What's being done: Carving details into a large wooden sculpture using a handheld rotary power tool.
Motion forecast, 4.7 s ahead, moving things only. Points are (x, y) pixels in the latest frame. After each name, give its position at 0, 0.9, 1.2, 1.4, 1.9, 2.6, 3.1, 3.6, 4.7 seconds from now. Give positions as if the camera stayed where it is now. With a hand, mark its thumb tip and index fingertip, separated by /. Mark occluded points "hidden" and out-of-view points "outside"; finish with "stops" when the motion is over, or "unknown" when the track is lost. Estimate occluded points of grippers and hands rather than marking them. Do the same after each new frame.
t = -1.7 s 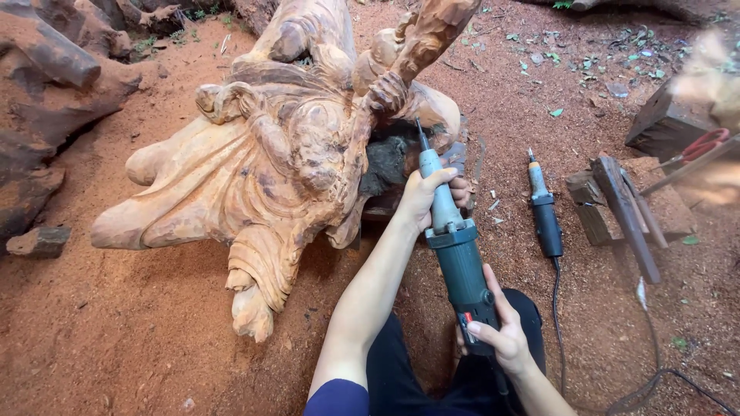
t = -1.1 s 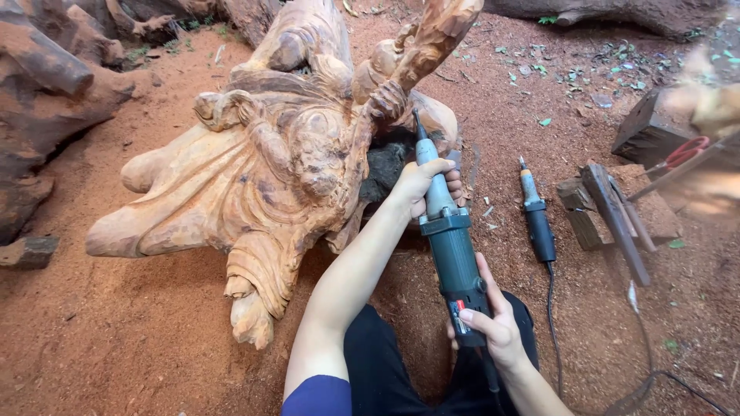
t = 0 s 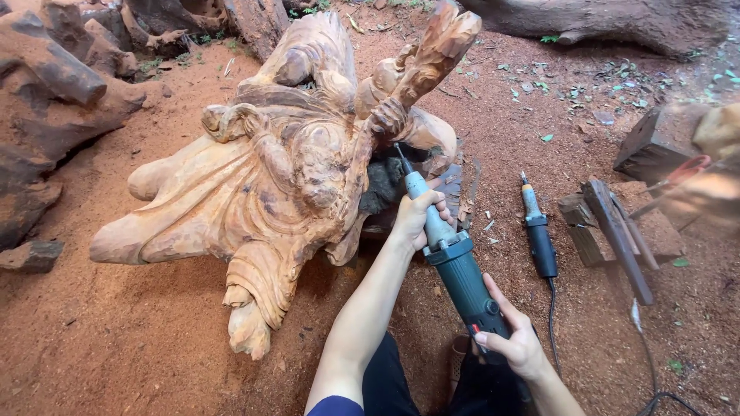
left hand: (444, 196)/(440, 179) (437, 194)/(445, 179) (436, 198)/(443, 180) (428, 196)/(437, 184) stops
right hand: (478, 336)/(488, 274) (483, 331)/(489, 269) (483, 334)/(489, 273) (473, 337)/(480, 276) (477, 329)/(480, 267) (481, 326)/(482, 263) (485, 319)/(487, 256) (479, 323)/(487, 258) (473, 325)/(477, 260)

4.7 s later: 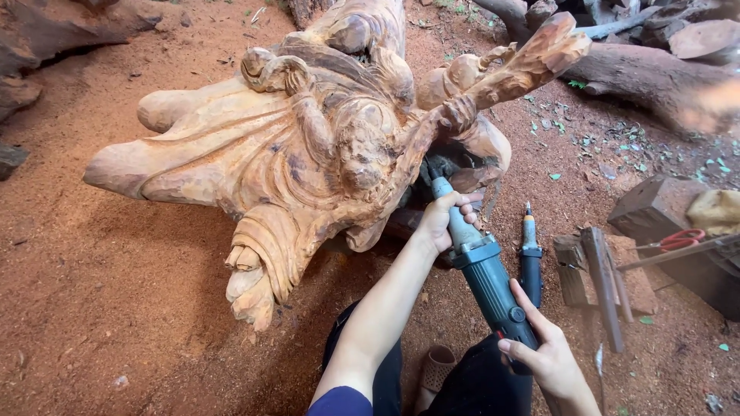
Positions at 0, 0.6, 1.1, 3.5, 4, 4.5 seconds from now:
large teal and silver rotary grinder: (479, 261) (478, 263) (479, 263) (542, 310) (553, 346) (499, 308)
left hand: (468, 200)/(483, 195) (473, 200)/(480, 197) (472, 201)/(483, 196) (531, 217)/(546, 209) (552, 250)/(569, 241) (518, 228)/(516, 225)

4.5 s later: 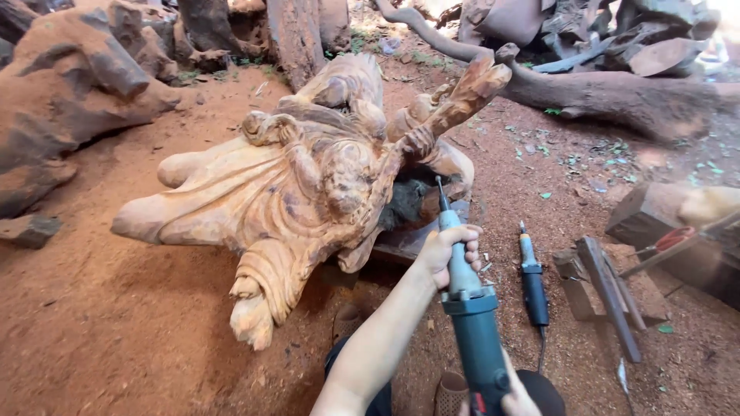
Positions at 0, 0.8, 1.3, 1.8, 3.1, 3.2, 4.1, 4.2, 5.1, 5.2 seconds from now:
large teal and silver rotary grinder: (472, 310) (459, 261) (459, 264) (460, 272) stops
left hand: (476, 233)/(475, 231) (468, 203)/(463, 205) (465, 207)/(461, 210) (465, 212)/(457, 217) (449, 212)/(457, 208) stops
right hand: (487, 381)/(489, 338) (468, 343)/(489, 286) (471, 347)/(492, 287) (470, 359)/(489, 296) (487, 355)/(491, 293) stops

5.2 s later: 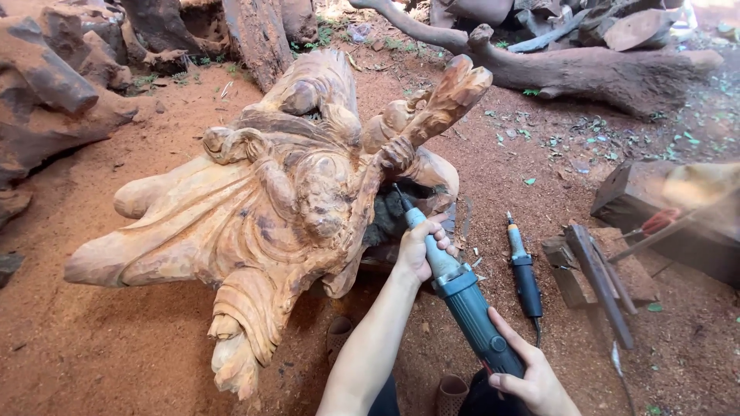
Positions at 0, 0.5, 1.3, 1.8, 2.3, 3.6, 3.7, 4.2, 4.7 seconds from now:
large teal and silver rotary grinder: (459, 289) (460, 290) (458, 292) (458, 294) (457, 296) (447, 293) (447, 294) (446, 295) (443, 300)
left hand: (440, 226)/(448, 214) (442, 227)/(448, 214) (448, 227)/(448, 213) (450, 228)/(446, 214) (453, 230)/(448, 215) (450, 228)/(447, 229) (449, 230)/(446, 230) (446, 232)/(442, 232) (434, 233)/(436, 224)
right hand: (491, 381)/(490, 310) (489, 383)/(491, 312) (480, 389)/(491, 317) (478, 390)/(491, 320) (470, 392)/(487, 324) (458, 393)/(479, 322) (457, 394)/(477, 323) (456, 397)/(476, 325) (464, 398)/(475, 325)

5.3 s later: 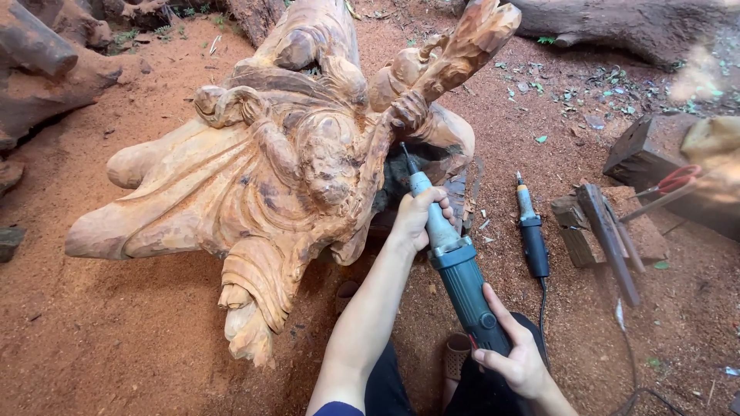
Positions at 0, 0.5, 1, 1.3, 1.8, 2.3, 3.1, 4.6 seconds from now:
large teal and silver rotary grinder: (456, 261) (448, 291) (408, 266) (414, 262) (416, 261) (415, 259) (416, 260) (426, 266)
left hand: (447, 192)/(442, 199) (457, 224)/(470, 214) (423, 207)/(411, 208) (426, 206)/(414, 210) (431, 203)/(417, 204) (428, 202)/(418, 203) (428, 203)/(416, 205) (440, 208)/(431, 209)
right hand: (476, 355)/(487, 286) (450, 373)/(475, 311) (398, 334)/(427, 282) (402, 327)/(432, 276) (408, 327)/(432, 272) (410, 326)/(433, 271) (411, 328)/(435, 273) (416, 333)/(441, 278)

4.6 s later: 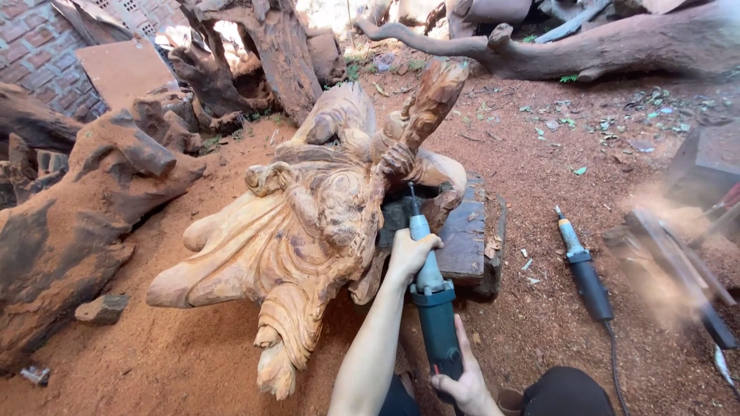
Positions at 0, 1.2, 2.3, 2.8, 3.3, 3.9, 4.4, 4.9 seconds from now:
large teal and silver rotary grinder: (434, 300) (437, 295) (435, 297) (464, 282) stops
left hand: (438, 242)/(428, 244) (438, 237)/(427, 243) (439, 239)/(426, 244) (459, 215)/(442, 227) (456, 220)/(441, 231) (452, 223)/(439, 235) (448, 224)/(446, 228) (453, 224)/(448, 234)
right hand: (431, 372)/(456, 314) (439, 374)/(464, 311) (439, 379)/(464, 314) (485, 377)/(501, 294) (483, 376)/(498, 293) (486, 381)/(499, 297) (483, 381)/(496, 299) (479, 377)/(497, 296)

